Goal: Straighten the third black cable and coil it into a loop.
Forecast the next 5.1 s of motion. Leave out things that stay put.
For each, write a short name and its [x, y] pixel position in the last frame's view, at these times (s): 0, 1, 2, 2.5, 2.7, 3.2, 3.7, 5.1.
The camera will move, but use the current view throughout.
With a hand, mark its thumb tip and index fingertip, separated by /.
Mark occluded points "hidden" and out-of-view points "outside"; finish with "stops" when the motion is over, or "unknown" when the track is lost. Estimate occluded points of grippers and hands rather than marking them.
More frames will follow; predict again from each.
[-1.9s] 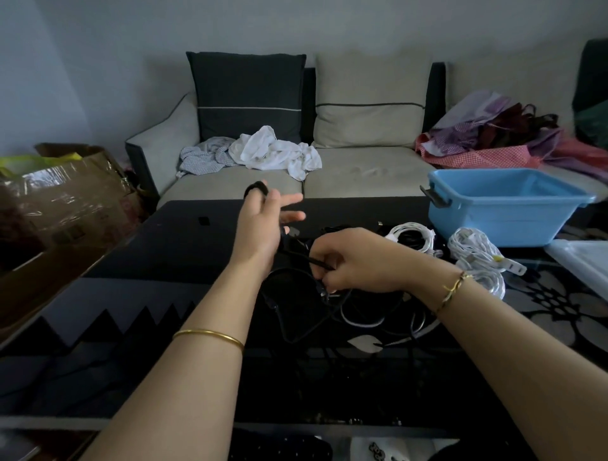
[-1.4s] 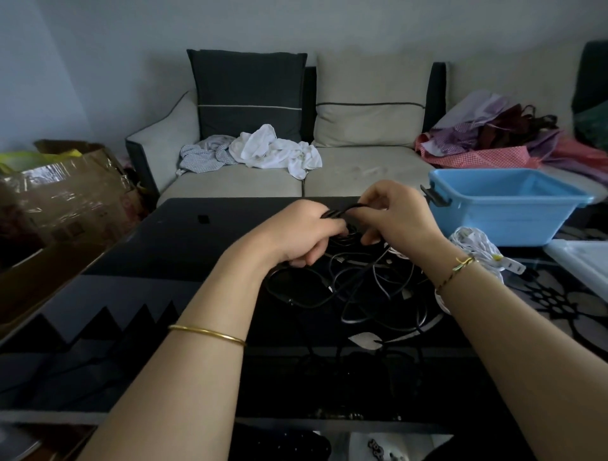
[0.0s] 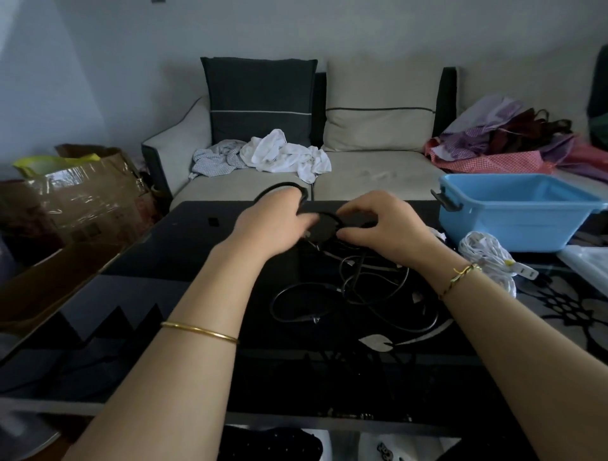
thick black USB cable: [304, 209] [289, 222] [302, 202] [330, 239] [322, 225] [280, 186] [274, 201] [264, 190]
left hand: [318, 209]/[303, 207] [293, 185]/[323, 210] [311, 197]/[312, 203] [347, 210]/[358, 236] [328, 181]/[354, 207] [243, 153]/[278, 144] [267, 169]/[276, 174] [227, 159]/[263, 153]
right hand: [342, 228]/[337, 211] [400, 193]/[390, 210] [344, 213]/[338, 212] [349, 195]/[357, 199] [368, 206]/[363, 206] [323, 226]/[320, 236] [319, 284]/[318, 288] [330, 261]/[333, 267]

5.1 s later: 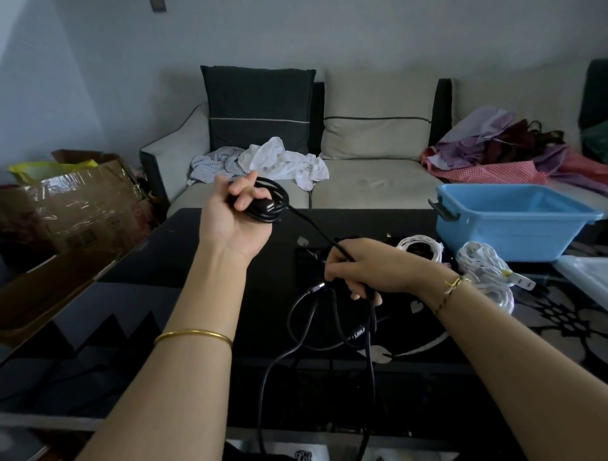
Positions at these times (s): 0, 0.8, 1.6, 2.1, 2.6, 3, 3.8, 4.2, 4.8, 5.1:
thick black USB cable: [264, 201] [322, 255] [284, 228] [340, 255] [325, 245] [273, 209] [324, 239] [276, 217] [303, 256] [292, 227]
left hand: [228, 170]/[264, 163] [346, 217]/[352, 257] [279, 196]/[284, 206] [365, 234]/[361, 260] [326, 202]/[336, 219] [244, 178]/[274, 172] [335, 224]/[329, 238] [294, 227]/[281, 240] [313, 226]/[321, 240] [281, 195]/[289, 197]
right hand: [330, 271]/[333, 278] [363, 219]/[363, 214] [335, 291]/[328, 294] [356, 231]/[363, 228] [342, 245]/[342, 247] [342, 255]/[336, 263] [362, 219]/[344, 228] [384, 190]/[363, 226] [383, 226]/[388, 240] [342, 265]/[357, 284]

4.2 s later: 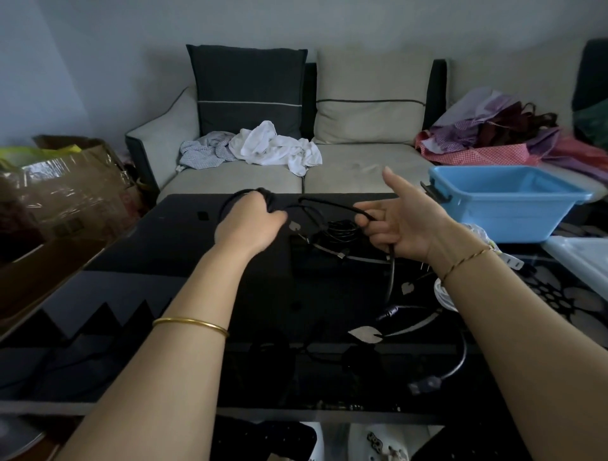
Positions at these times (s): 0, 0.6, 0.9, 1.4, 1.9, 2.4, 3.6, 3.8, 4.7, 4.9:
thick black USB cable: [264, 200] [293, 238] [281, 209] [230, 200] [291, 223] [312, 216] [313, 243] [329, 236] [373, 233] [386, 254]
left hand: [284, 210]/[270, 223] [302, 207]/[310, 221] [268, 175]/[276, 177] [200, 172]/[207, 169] [307, 204]/[310, 222] [298, 168]/[337, 192] [340, 196]/[346, 240] [338, 188]/[347, 221] [372, 192]/[383, 212] [399, 203]/[404, 225]
right hand: [374, 170]/[354, 207] [374, 208]/[379, 221] [333, 247]/[347, 266] [311, 240]/[336, 268] [322, 208]/[322, 221] [350, 213]/[341, 225] [337, 201]/[340, 199] [348, 180]/[346, 180] [387, 202]/[378, 212] [397, 218]/[391, 223]

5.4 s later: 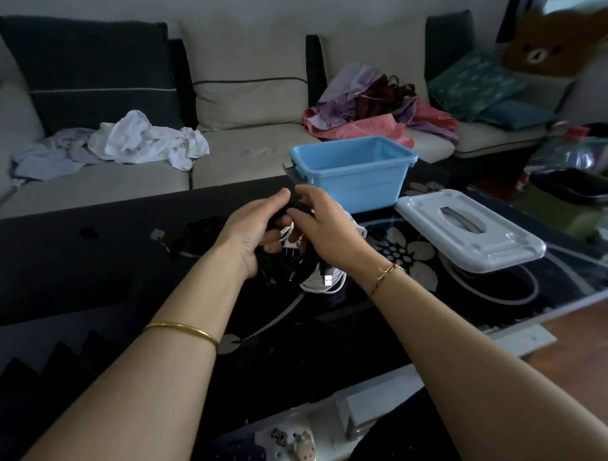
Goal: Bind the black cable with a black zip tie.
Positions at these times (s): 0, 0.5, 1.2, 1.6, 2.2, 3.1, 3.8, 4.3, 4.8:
thick black USB cable: [285, 247] [308, 240] [269, 241] [206, 247] [201, 239] [211, 252] [209, 248] [208, 249] [208, 243]
black cable tie: hidden [380, 234] [319, 173] [208, 223] [204, 203] [220, 212] [205, 193] [210, 206] [209, 198]
left hand: [288, 188]/[289, 208] [301, 189]/[305, 199] [265, 185]/[268, 195] [198, 185]/[198, 197] [188, 176]/[192, 187] [211, 199]/[217, 212] [202, 192]/[204, 202] [203, 198]/[207, 202] [204, 198]/[209, 195]
right hand: [288, 207]/[295, 182] [385, 244]/[382, 237] [322, 173]/[319, 179] [214, 240]/[200, 235] [209, 217]/[214, 202] [217, 221]/[233, 209] [201, 217]/[230, 190] [211, 209]/[221, 200] [215, 203]/[219, 195]

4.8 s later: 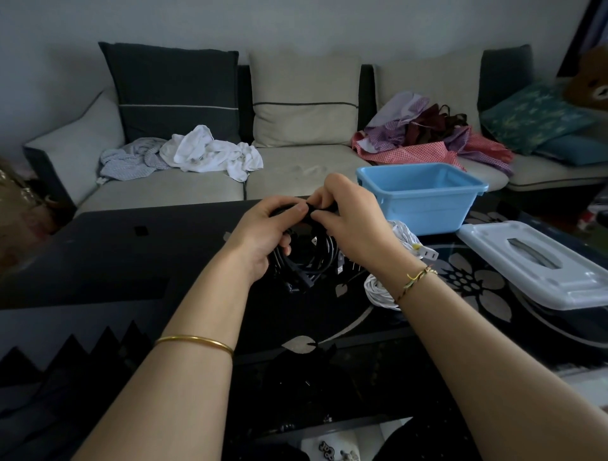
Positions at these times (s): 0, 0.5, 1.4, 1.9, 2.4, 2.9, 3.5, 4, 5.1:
thick black USB cable: [306, 247] [305, 252] [312, 245] [314, 248] [317, 247] [325, 247] [321, 259] [332, 256] [375, 242]
black cable tie: [312, 207] [304, 207] [321, 187] [323, 196] [322, 207] [332, 219] [335, 220] [338, 221] hidden
left hand: [304, 207]/[307, 205] [301, 195]/[304, 212] [306, 198]/[303, 210] [315, 201]/[313, 214] [320, 235]/[322, 202] [326, 229]/[324, 227] [334, 228]/[327, 230] [335, 215]/[330, 223] [388, 215]/[381, 214]
right hand: [316, 212]/[329, 205] [308, 207]/[321, 204] [308, 194]/[317, 193] [307, 203]/[320, 208] [318, 208]/[321, 208] [324, 206]/[338, 220] [331, 202]/[336, 229] [338, 224]/[331, 220] [383, 209]/[375, 216]

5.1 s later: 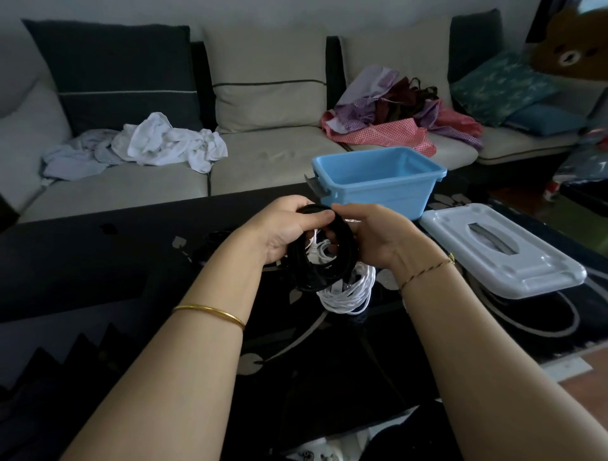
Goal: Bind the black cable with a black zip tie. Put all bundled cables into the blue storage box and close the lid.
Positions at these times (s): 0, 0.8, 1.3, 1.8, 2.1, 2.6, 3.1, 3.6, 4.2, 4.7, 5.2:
thick black USB cable: [321, 247] [302, 246] [318, 234] [369, 145] [358, 182] hidden hidden hidden hidden hidden hidden
small coiled white power cord: [316, 248] [316, 248] [316, 248] [316, 248] [316, 248] [316, 248] [296, 244] [296, 225] [362, 165] [352, 192] hidden
white cable bundle with yellow tag: [355, 230] [355, 230] [355, 230] [355, 230] [355, 230] [355, 230] [355, 230] [356, 234] [409, 132] [383, 186] [383, 180]
left hand: [332, 217]/[325, 217] [302, 207]/[296, 217] [308, 183]/[315, 202] [348, 197]/[342, 188] [335, 197]/[332, 186] [336, 201]/[332, 190] [295, 228]/[311, 218] [296, 201]/[301, 197] [341, 162]/[341, 162] [350, 171]/[344, 174] [287, 220]/[282, 215]
right hand: [327, 210]/[321, 218] [314, 185]/[297, 213] [324, 200]/[318, 197] [384, 121]/[383, 127] [372, 174]/[377, 166] [357, 185]/[361, 185] [364, 184]/[366, 192] [357, 233]/[376, 238] [422, 137]/[426, 146] [386, 180]/[392, 178] [351, 238]/[357, 235]

